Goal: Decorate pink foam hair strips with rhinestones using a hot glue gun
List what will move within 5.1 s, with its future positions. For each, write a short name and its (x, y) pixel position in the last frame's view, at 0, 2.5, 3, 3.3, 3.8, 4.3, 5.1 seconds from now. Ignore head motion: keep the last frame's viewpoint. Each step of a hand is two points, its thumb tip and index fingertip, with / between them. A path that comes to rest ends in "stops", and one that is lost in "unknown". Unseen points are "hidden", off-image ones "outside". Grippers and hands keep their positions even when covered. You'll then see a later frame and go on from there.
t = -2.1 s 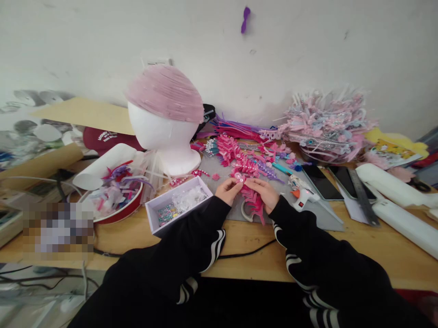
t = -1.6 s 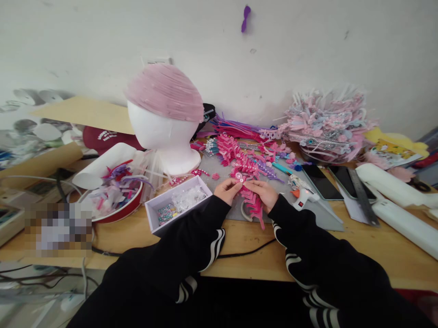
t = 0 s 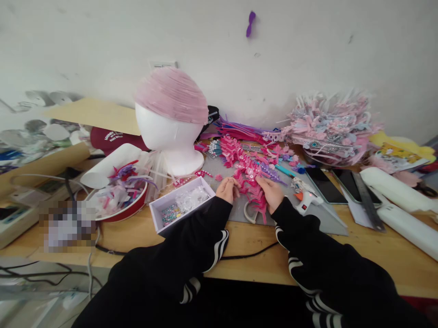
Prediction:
pink foam hair strip: (252, 189) (247, 184) (246, 184) (245, 181) stops
white hot glue gun: (307, 195) (307, 195) (307, 195) (307, 195) (303, 192) (319, 188) (279, 189)
left hand: (235, 178)/(236, 184) (253, 190)/(245, 188) (254, 191)/(244, 188) (251, 190)/(243, 186) (253, 192)/(243, 187) (248, 188)/(240, 184) (248, 187)/(240, 185)
right hand: (256, 177)/(256, 184) (178, 210)/(176, 213) unknown

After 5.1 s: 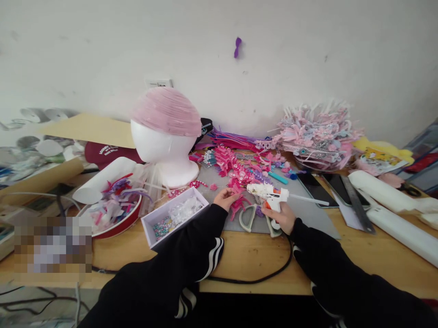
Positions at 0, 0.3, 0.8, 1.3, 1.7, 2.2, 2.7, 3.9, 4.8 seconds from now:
white hot glue gun: (271, 196) (269, 196) (274, 194) (299, 198) stops
right hand: (262, 208)/(266, 212) (261, 208)/(267, 213) (264, 206)/(265, 208) (286, 198)/(295, 214) (293, 185)/(294, 183) (259, 184)/(260, 193) (257, 190)/(258, 191) (253, 197)/(252, 194) (252, 197)/(252, 195)

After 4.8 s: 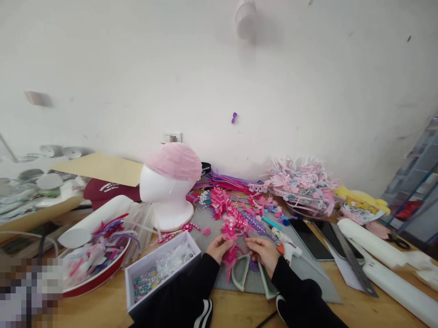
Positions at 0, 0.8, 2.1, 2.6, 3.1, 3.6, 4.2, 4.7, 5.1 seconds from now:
pink foam hair strip: (231, 240) (230, 241) (236, 252) (237, 254) stops
left hand: (233, 240)/(228, 243) (231, 239)/(229, 243) (240, 247)/(235, 247) (242, 250)/(236, 252) stops

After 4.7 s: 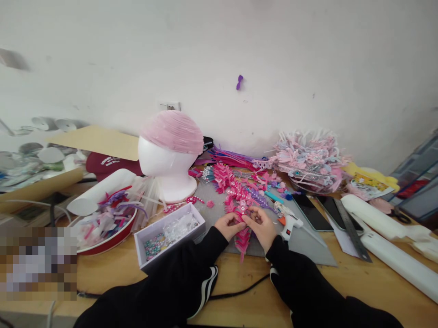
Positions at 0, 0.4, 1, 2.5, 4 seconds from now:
pink foam hair strip: (243, 227) (242, 225) (238, 220) (246, 219) (246, 218)
left hand: (247, 224)/(239, 224) (247, 224)/(238, 225) (239, 213)/(235, 215) (252, 226)/(244, 231) (253, 227)/(245, 232)
right hand: (245, 216)/(246, 210) (245, 215)/(247, 210) (239, 224)/(241, 229) (168, 242)/(158, 244) (160, 250)/(153, 258)

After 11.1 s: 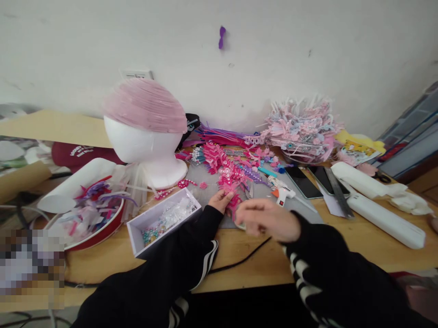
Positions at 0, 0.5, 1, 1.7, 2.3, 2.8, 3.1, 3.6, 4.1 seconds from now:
white hot glue gun: (283, 192) (282, 191) (270, 186) (265, 191) (265, 191) (282, 184) (281, 191) stops
right hand: (236, 216)/(233, 229) (275, 194)/(285, 205) (261, 201)/(259, 201) (259, 204)/(261, 208) (259, 204)/(262, 209) (273, 189)/(272, 200) (275, 191)/(287, 207) (245, 187)/(246, 178) (245, 185)/(244, 182)

